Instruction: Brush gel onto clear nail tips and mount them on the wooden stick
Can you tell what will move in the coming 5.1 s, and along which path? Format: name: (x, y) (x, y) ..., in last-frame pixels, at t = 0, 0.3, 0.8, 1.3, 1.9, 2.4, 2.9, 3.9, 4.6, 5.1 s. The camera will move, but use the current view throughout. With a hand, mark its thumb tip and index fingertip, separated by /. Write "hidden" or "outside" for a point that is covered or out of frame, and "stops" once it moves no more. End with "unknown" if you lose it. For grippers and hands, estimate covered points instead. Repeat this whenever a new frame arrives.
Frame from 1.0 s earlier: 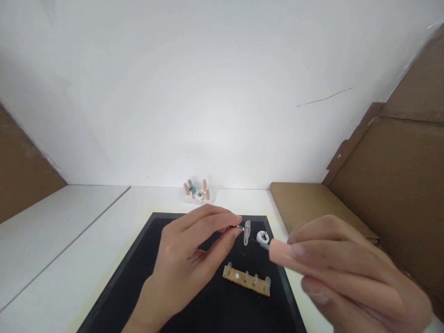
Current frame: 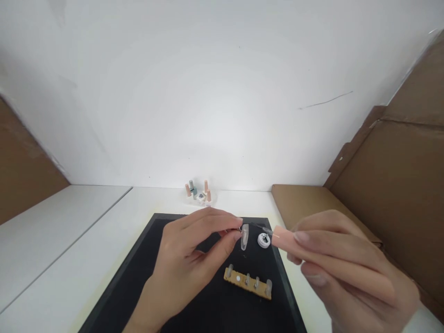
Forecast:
pink-handled gel brush: (321, 258) (319, 262) (321, 268) (326, 260) (318, 245) (307, 246) (302, 247) (310, 233) (310, 239) (319, 248)
clear nail tip on metal peg: (244, 237) (249, 235) (250, 236) (249, 244) (255, 248) (257, 244) (257, 240) (253, 245) (245, 245) (242, 231)
left hand: (231, 227)/(246, 229) (236, 225)/(252, 227) (236, 226)/(254, 229) (236, 233)/(254, 237) (238, 239)/(255, 242) (240, 238)/(254, 244) (241, 235)/(255, 240) (238, 236)/(253, 243) (256, 246)/(252, 249) (256, 241)/(255, 241)
right hand: (298, 262)/(293, 241) (294, 270)/(290, 245) (301, 277)/(283, 251) (314, 270)/(303, 254) (294, 247)/(295, 246) (286, 248)/(285, 256) (283, 246)/(287, 264) (293, 235)/(293, 235) (294, 241)/(296, 244) (301, 255)/(302, 246)

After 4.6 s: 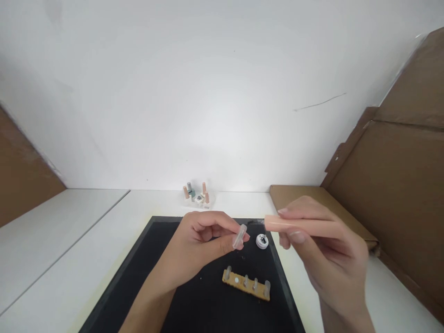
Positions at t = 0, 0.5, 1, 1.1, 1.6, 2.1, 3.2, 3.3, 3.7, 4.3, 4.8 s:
pink-handled gel brush: (298, 226) (305, 232) (296, 237) (296, 237) (300, 241) (307, 239) (285, 222) (278, 224) (272, 227) (268, 231) (281, 212)
clear nail tip on metal peg: (239, 236) (236, 222) (242, 220) (242, 220) (241, 217) (237, 216) (234, 219) (235, 219) (238, 220) (242, 221) (236, 220)
left hand: (249, 237)/(246, 240) (249, 231)/(248, 231) (254, 229)/(251, 235) (255, 230)/(252, 237) (252, 226)/(250, 234) (244, 222)/(245, 226) (245, 227)/(241, 232) (246, 226)/(242, 233) (250, 227)/(246, 234) (255, 226)/(250, 234) (246, 224)/(245, 231)
right hand: (284, 230)/(284, 230) (290, 241)/(289, 230) (276, 245)/(276, 219) (276, 244)/(273, 227) (283, 241)/(272, 227) (292, 242)/(275, 235) (273, 225)/(277, 238) (271, 229)/(276, 239) (265, 234)/(265, 233) (261, 232)/(261, 230) (272, 213)/(267, 217)

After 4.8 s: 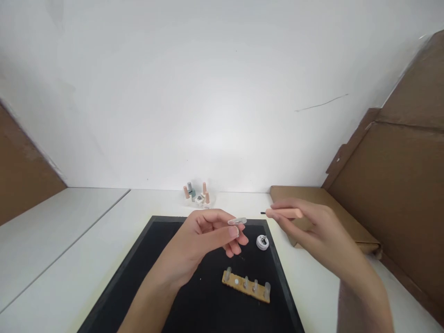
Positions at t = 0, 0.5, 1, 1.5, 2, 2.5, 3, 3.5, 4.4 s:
pink-handled gel brush: (282, 214) (307, 247) (301, 247) (302, 245) (302, 243) (301, 247) (299, 248) stops
clear nail tip on metal peg: (237, 222) (236, 217) (238, 221) (240, 223) (238, 223) (240, 216) stops
left hand: (247, 227)/(246, 233) (249, 223)/(247, 226) (254, 230)/(250, 229) (254, 231)/(248, 233) (254, 234)/(247, 236) (257, 227)/(250, 233) (258, 225)/(252, 232) (257, 222)/(251, 229) (254, 224)/(251, 229)
right hand: (273, 215)/(268, 219) (282, 245)/(278, 235) (281, 248)/(279, 234) (280, 243)/(276, 231) (281, 243)/(276, 235) (282, 244)/(269, 225) (286, 242)/(265, 233) (288, 247)/(271, 242) (284, 242)/(265, 234)

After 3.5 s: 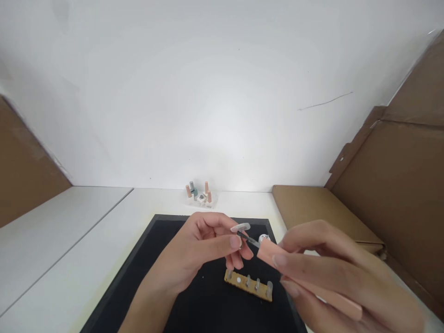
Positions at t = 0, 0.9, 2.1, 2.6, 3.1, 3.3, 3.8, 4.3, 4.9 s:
pink-handled gel brush: (300, 276) (299, 274) (303, 269) (305, 272) (309, 273) (298, 271) (308, 261) (299, 273) (301, 254)
clear nail tip on metal peg: (240, 228) (239, 229) (237, 235) (236, 234) (235, 237) (240, 234) (236, 243) (242, 237) (239, 250)
left hand: (255, 240)/(249, 245) (252, 242)/(248, 245) (249, 247)/(246, 250) (248, 243)/(244, 245) (248, 243)/(244, 244) (253, 240)/(248, 242) (246, 248)/(242, 248) (253, 242)/(248, 244) (249, 256)/(247, 256)
right hand: (289, 267)/(269, 268) (285, 260)/(263, 258) (293, 257)/(272, 257) (293, 262)/(277, 266) (292, 263)/(277, 263) (292, 265)/(266, 263) (293, 259)/(277, 257) (291, 265)/(270, 271) (292, 251)/(276, 250)

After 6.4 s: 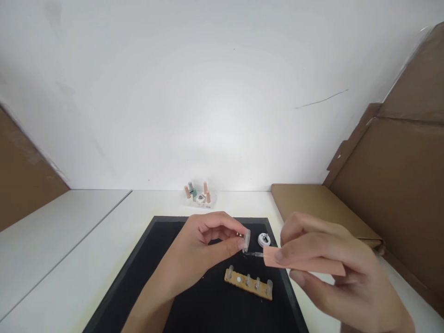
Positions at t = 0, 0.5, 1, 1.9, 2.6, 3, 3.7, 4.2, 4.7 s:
pink-handled gel brush: (297, 262) (300, 254) (307, 255) (308, 243) (316, 243) (315, 243) (316, 242) stops
clear nail tip on metal peg: (246, 240) (247, 252) (248, 255) (235, 222) (236, 235) (231, 257) (227, 287) (231, 284) (233, 280)
left hand: (247, 241)/(250, 240) (245, 247)/(252, 247) (241, 245)/(253, 250) (235, 226)/(236, 227) (236, 239)/(236, 242) (230, 259)/(231, 263) (232, 285)/(231, 292) (234, 280)/(234, 289) (230, 281)/(234, 283)
right hand: (291, 257)/(270, 265) (293, 255)/(274, 258) (297, 254)/(282, 257) (296, 242)/(286, 240) (299, 240)/(292, 234) (298, 238)/(291, 238) (297, 237)/(291, 235) (301, 236)/(299, 234) (300, 236)/(296, 236)

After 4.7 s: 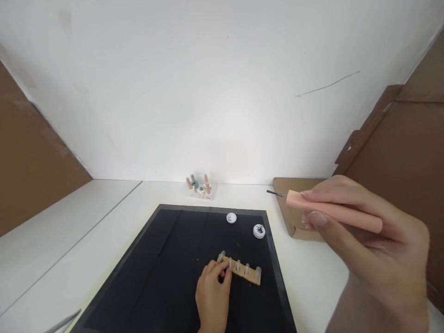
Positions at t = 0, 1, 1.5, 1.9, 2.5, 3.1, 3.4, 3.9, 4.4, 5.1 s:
pink-handled gel brush: (326, 210) (328, 211) (326, 210) (326, 211) (324, 211) (325, 210) (325, 211) (322, 211) (289, 215) (275, 224)
clear nail tip on metal peg: (238, 265) (238, 265) (238, 265) (238, 265) (238, 265) (238, 265) (247, 274) (248, 285) (261, 313) (277, 332)
left hand: (228, 264)/(232, 266) (228, 267)/(232, 265) (235, 280)/(239, 269) (238, 278)/(243, 265) (240, 280)/(244, 270) (240, 278)/(244, 265) (239, 278)/(245, 269) (239, 280)/(248, 277) (246, 279)/(249, 277) (254, 282)/(255, 279)
right hand: (304, 210)/(301, 205) (304, 211)/(304, 204) (307, 209)/(303, 205) (307, 209)/(304, 207) (308, 210)/(301, 209) (308, 209)/(301, 211) (308, 209)/(304, 213) (305, 209)/(299, 210) (279, 217)/(284, 223) (268, 230)/(267, 227)

